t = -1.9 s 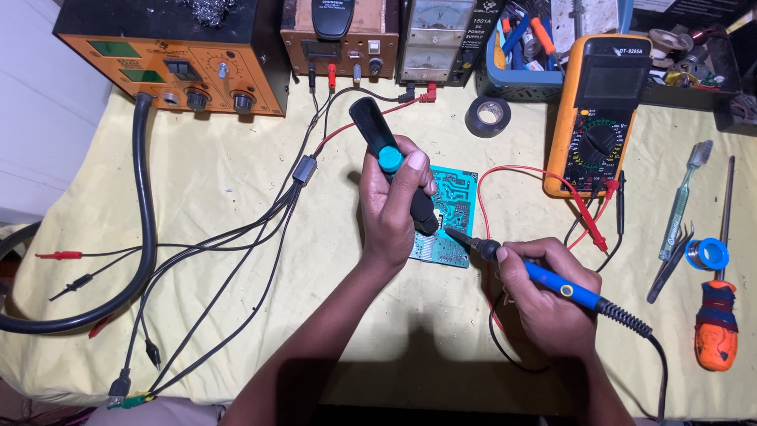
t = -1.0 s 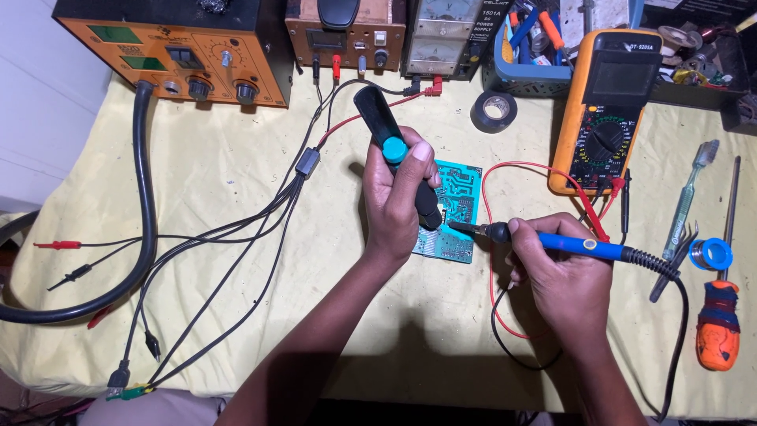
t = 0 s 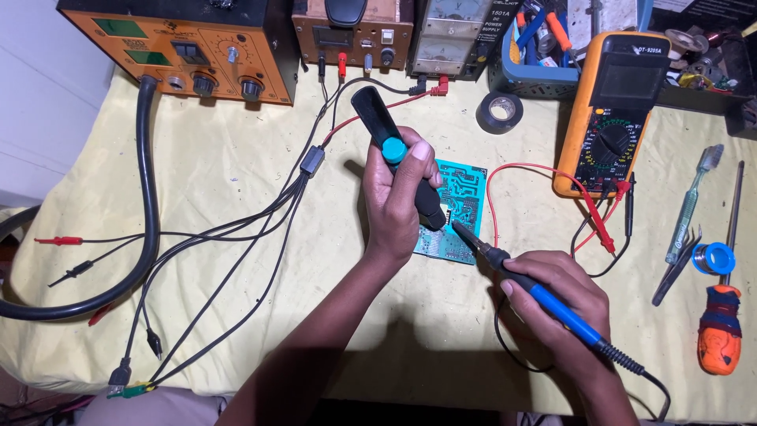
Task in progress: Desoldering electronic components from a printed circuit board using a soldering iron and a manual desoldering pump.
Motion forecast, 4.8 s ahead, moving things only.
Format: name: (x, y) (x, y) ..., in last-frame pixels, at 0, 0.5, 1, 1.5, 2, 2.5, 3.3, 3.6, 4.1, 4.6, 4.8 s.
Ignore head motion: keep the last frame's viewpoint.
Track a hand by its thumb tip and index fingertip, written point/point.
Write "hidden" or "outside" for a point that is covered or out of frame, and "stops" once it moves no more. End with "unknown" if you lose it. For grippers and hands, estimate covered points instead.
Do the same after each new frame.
black and teal desoldering pump: (396, 157) (394, 157) (395, 157) (395, 157) (395, 157) (395, 157) (380, 138) (379, 139) (382, 140) (400, 144) (403, 144)
left hand: (422, 147)/(422, 152) (420, 147)/(420, 153) (421, 148)/(421, 152) (420, 146)/(422, 153) (422, 146)/(424, 151) (423, 146)/(423, 150) (399, 133)/(379, 102) (390, 134)/(385, 103) (392, 136)/(397, 123) (415, 145)/(416, 128) (418, 146)/(419, 128)
right hand: (506, 287)/(505, 266) (513, 285)/(515, 270) (506, 284)/(507, 270) (508, 275)/(506, 260) stops

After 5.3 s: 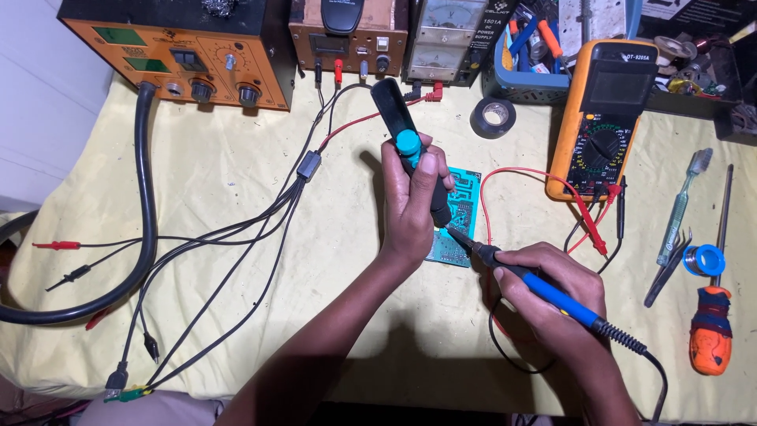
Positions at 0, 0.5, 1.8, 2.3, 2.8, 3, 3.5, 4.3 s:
black and teal desoldering pump: (412, 154) (377, 147) (414, 160) (399, 152) (387, 156) (375, 182) (389, 211) (380, 200)
blue soldering iron: (538, 285) (632, 263) (562, 280) (576, 278) (573, 277) (587, 276) (573, 253) (562, 266)
green circuit board: (451, 215) (451, 215) (442, 218) (454, 201) (447, 197) (448, 197) (443, 232) (447, 238)
left hand: (428, 156)/(431, 150) (374, 141)/(404, 139) (436, 183)/(410, 175) (439, 172)/(429, 158) (430, 162)/(420, 155) (412, 169)/(393, 170) (404, 229)/(387, 230) (406, 216)/(387, 219)
right hand: (501, 272)/(496, 260) (615, 256)/(618, 244) (533, 276)/(546, 245) (547, 269)/(552, 248) (544, 271)/(571, 236) (563, 271)/(574, 243) (557, 240)/(545, 235) (531, 261)/(527, 249)

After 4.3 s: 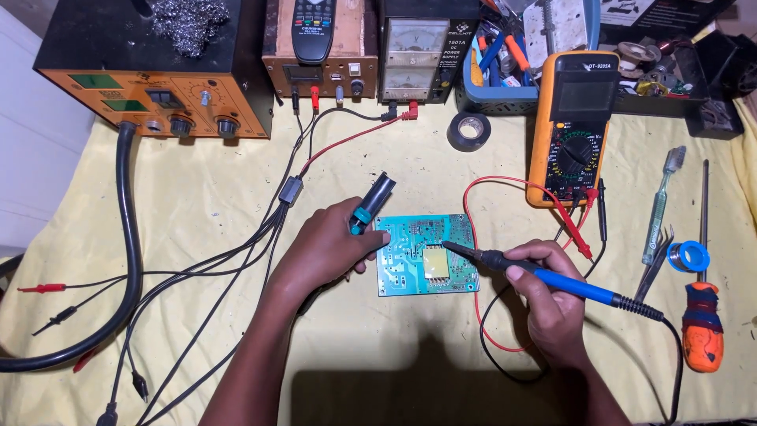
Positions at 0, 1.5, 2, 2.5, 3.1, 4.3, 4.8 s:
blue soldering iron: (544, 275) (536, 264) (535, 273) (539, 243) stops
left hand: (387, 236)/(367, 240) (385, 237)/(369, 226) (384, 237)/(367, 228) (370, 238)/(370, 218) stops
right hand: (514, 271)/(509, 259) (502, 261)/(494, 253) (499, 270)/(489, 259) (525, 238)/(510, 232) (528, 234)/(514, 228) (515, 240)/(510, 233) (516, 242)/(512, 234)

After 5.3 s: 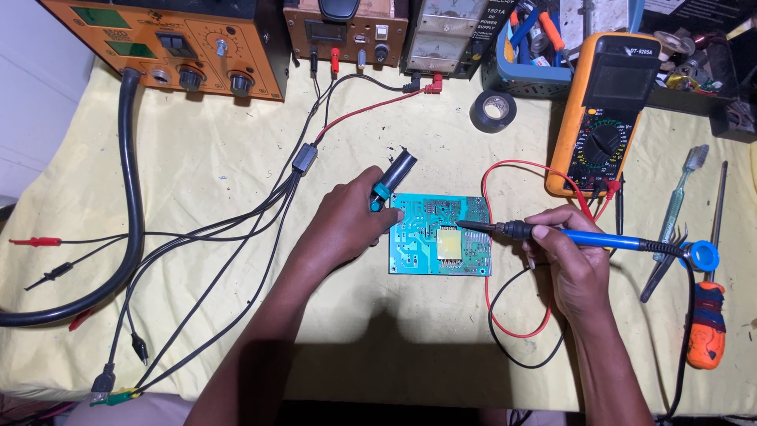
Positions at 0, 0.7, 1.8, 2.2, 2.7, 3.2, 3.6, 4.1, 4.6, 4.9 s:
black and teal desoldering pump: (380, 195) (382, 126) (400, 171) (431, 189) (338, 173) (404, 165) (399, 190) (402, 184) stops
blue soldering iron: (558, 235) (562, 234) (561, 234) (567, 239) (632, 245) (632, 247) (585, 272) (557, 302) (546, 303) (544, 302)
left hand: (387, 214)/(385, 193) (395, 108)/(374, 71) (419, 173)/(416, 156) (459, 198)/(457, 184) (233, 160)/(355, 206) (426, 163)/(427, 158) (424, 212)/(397, 204) (437, 207)/(411, 196) stops
right hand: (536, 230)/(529, 222) (534, 226)/(528, 223) (532, 225)/(525, 216) (541, 231)/(532, 222) (626, 240)/(618, 228) (626, 242)/(616, 229) (560, 264)/(556, 247) (529, 287)/(530, 272) (516, 290)/(518, 275) (516, 289)/(515, 275)

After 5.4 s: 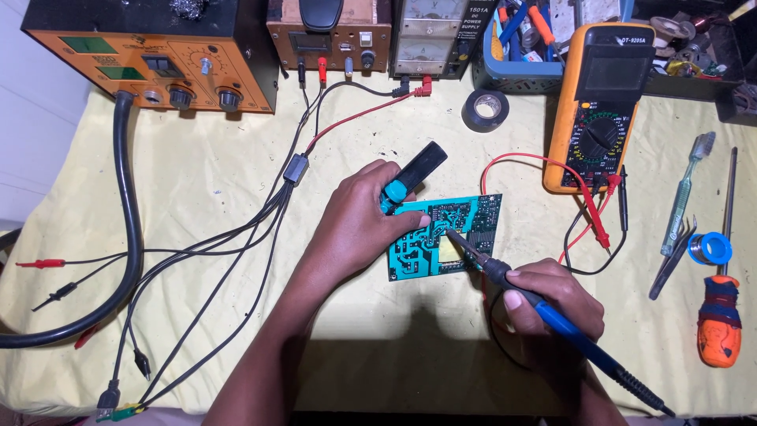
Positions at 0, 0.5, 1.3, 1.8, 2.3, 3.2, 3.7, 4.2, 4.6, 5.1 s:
black and teal desoldering pump: (394, 194) (393, 195) (394, 194) (393, 195) (394, 195) (393, 195) (393, 195) (394, 196) (392, 194) (376, 181)
blue soldering iron: (539, 306) (539, 307) (540, 308) (545, 307) (545, 305) (558, 306) (556, 305) (557, 306) (563, 303) (558, 308)
green circuit board: (442, 238) (442, 238) (443, 238) (441, 238) (442, 238) (441, 239) (443, 240) (442, 239) (441, 239) (432, 216)
left hand: (428, 216)/(410, 200) (428, 216)/(408, 203) (428, 216)/(401, 208) (426, 218)/(401, 207) (427, 217)/(408, 205) (429, 218)/(411, 202) (427, 219)/(411, 203) (429, 220)/(413, 201) (427, 218)/(413, 197) (411, 202)/(393, 190)
right hand: (511, 294)/(512, 278) (510, 295)/(511, 279) (514, 295)/(512, 280) (515, 293)/(516, 278) (514, 291)/(515, 277) (528, 289)/(531, 276) (525, 287)/(528, 276) (528, 288)/(529, 275) (535, 288)/(538, 273) (523, 291)/(522, 279)

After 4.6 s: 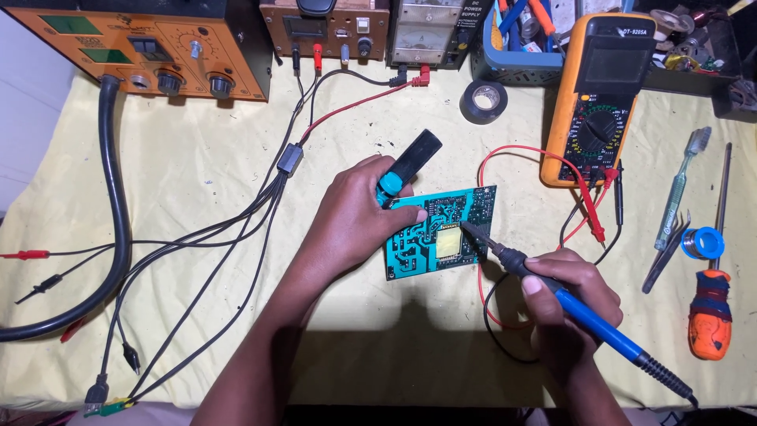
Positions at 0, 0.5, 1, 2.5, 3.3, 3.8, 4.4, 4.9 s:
black and teal desoldering pump: (389, 186) (373, 172) stops
blue soldering iron: (559, 297) (555, 301) (539, 300) (543, 297) (538, 297) (538, 299) (538, 304) (533, 303)
green circuit board: (439, 232) (430, 208) stops
left hand: (425, 211)/(411, 190) (409, 194)/(390, 182) stops
right hand: (532, 282)/(535, 267) (520, 285)/(519, 272) (503, 285)/(505, 276) (509, 285)/(507, 272) (504, 283)/(501, 273) (504, 283)/(502, 274) (505, 288)/(505, 279) (501, 288)/(500, 281)

